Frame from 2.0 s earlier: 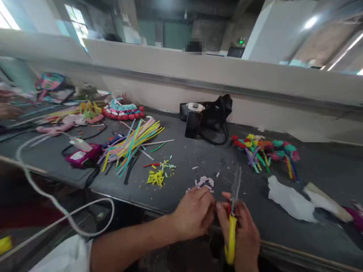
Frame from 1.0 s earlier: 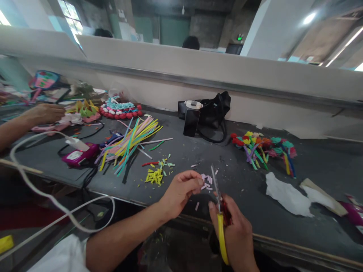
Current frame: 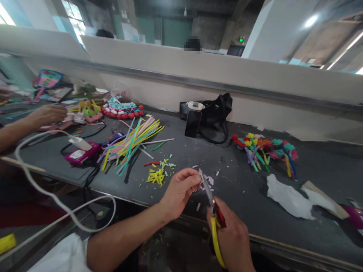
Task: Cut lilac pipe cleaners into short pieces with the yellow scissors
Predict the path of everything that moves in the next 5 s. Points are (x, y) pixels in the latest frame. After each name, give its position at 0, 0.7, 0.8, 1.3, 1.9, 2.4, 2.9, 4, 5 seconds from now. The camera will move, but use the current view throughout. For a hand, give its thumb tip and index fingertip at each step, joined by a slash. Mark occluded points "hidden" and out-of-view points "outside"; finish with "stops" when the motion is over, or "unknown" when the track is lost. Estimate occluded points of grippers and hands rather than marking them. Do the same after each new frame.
yellow and red handled scissors: (213, 212) (235, 211) (235, 210) (236, 212) (218, 212) (213, 213) (212, 213) (212, 213) (234, 207)
short lilac pipe cleaner piece: (200, 172) (214, 200) (214, 201) (214, 206) (205, 182) (200, 173) (200, 172) (199, 172) hidden
left hand: (201, 178)/(199, 179) (210, 204)/(211, 206) (210, 207)/(210, 209) (215, 207)/(213, 212) (205, 183)/(203, 181) (201, 178)/(199, 178) (201, 179)/(198, 178) (200, 178)/(198, 179) (209, 210)/(209, 211)
right hand: (213, 210)/(212, 200) (218, 204)/(225, 194) (218, 204)/(225, 195) (222, 204)/(225, 196) (212, 208)/(214, 201) (209, 209)/(209, 202) (211, 210)/(210, 203) (208, 211)/(208, 202) (217, 202)/(221, 193)

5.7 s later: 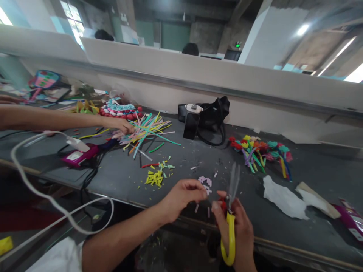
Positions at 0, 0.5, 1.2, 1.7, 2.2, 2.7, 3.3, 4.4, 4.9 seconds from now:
yellow and red handled scissors: (230, 212) (209, 211) (210, 214) (210, 211) (213, 210) (232, 201) (232, 208) (206, 218) (206, 218)
short lilac pipe cleaner piece: (208, 193) (197, 174) (197, 174) (193, 173) (193, 175) (209, 197) (208, 208) (194, 175) (195, 175)
left hand: (209, 196)/(207, 197) (197, 179)/(195, 181) (197, 179)/(195, 182) (193, 177)/(189, 181) (193, 179)/(189, 183) (206, 202)/(203, 207) (211, 206)/(205, 209) (196, 179)/(194, 180) (197, 181)/(194, 181)
right hand: (216, 204)/(219, 196) (207, 210)/(209, 199) (207, 211)/(208, 203) (211, 211)/(212, 198) (212, 209)/(213, 198) (214, 199)/(221, 186) (214, 204)/(219, 193) (200, 215)/(203, 205) (199, 215)/(202, 207)

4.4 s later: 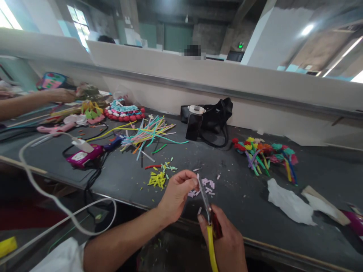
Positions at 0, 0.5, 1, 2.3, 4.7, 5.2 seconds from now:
yellow and red handled scissors: (209, 221) (210, 221) (210, 222) (211, 224) hidden (233, 211)
left hand: (199, 181)/(197, 182) (201, 183)/(198, 184) (201, 182)/(198, 183) (201, 184)/(198, 184) (193, 184)/(194, 186) (211, 203)/(211, 204)
right hand: (203, 218)/(206, 208) (202, 218)/(206, 210) (202, 219)/(205, 211) (202, 220)/(202, 215) unknown

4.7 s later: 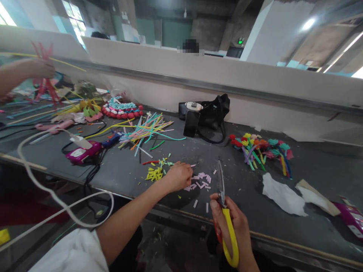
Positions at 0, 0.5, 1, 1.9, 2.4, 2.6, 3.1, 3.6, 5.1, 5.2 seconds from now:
yellow and red handled scissors: hidden (226, 203) (218, 206) (205, 212) (204, 212) (204, 211) (204, 212) (226, 210) (214, 211) (209, 212)
short lilac pipe cleaner piece: hidden (209, 193) (208, 197) (195, 170) (195, 170) (195, 170) (196, 170) hidden (195, 172) (194, 170)
left hand: (190, 179)/(190, 181) (206, 195)/(205, 196) (210, 199)/(206, 199) (196, 176)/(195, 176) (196, 175)/(195, 176) (196, 174)/(195, 175) (196, 175)/(195, 176) (200, 192)/(200, 194) (196, 177)/(195, 177) (194, 174)/(193, 176)

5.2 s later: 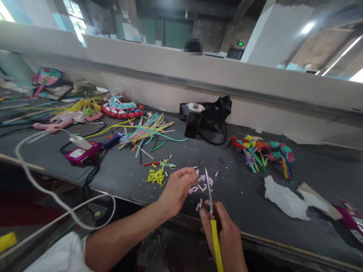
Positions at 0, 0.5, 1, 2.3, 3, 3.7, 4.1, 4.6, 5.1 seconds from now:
yellow and red handled scissors: (213, 216) (206, 217) (206, 217) (230, 215) (208, 215) (207, 216) (207, 215) (222, 211) (228, 211)
left hand: (198, 177)/(197, 179) (199, 177)/(198, 177) (198, 178)/(197, 179) (214, 209)/(209, 211) (197, 177)/(195, 178) (198, 177)/(198, 179) (198, 178)/(198, 180) (191, 167)/(192, 170) (197, 180)/(198, 181)
right hand: (203, 211)/(204, 208) (200, 214)/(202, 207) (200, 214)/(201, 206) (215, 206)/(213, 213) (201, 211)/(204, 206) (201, 211)/(204, 206) (201, 211)/(202, 208) (211, 206)/(211, 208) (216, 205)/(217, 206)

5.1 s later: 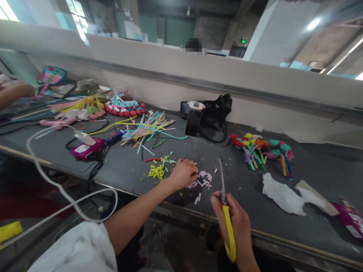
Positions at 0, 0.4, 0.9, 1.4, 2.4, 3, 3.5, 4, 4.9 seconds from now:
yellow and red handled scissors: (225, 204) (223, 203) (221, 193) (220, 187) (200, 202) (201, 203) (202, 203) (222, 200) hidden
short lilac pipe cleaner piece: hidden hidden (208, 182) (198, 182) (193, 162) (194, 163) (195, 163) (209, 186) (206, 196)
left hand: (197, 175)/(197, 176) (194, 177)/(196, 178) (203, 183)/(203, 184) (198, 178)/(197, 179) (192, 167)/(192, 167) (194, 168)/(193, 169) (196, 169)/(194, 171) (204, 189)/(207, 192) (208, 196)/(205, 198)
right hand: (214, 198)/(214, 200) (212, 199)/(212, 199) (210, 187)/(210, 185) (209, 180)/(208, 183) (194, 198)/(198, 190) (195, 200)/(199, 193) (196, 199)/(197, 196) (211, 193)/(209, 192) unknown

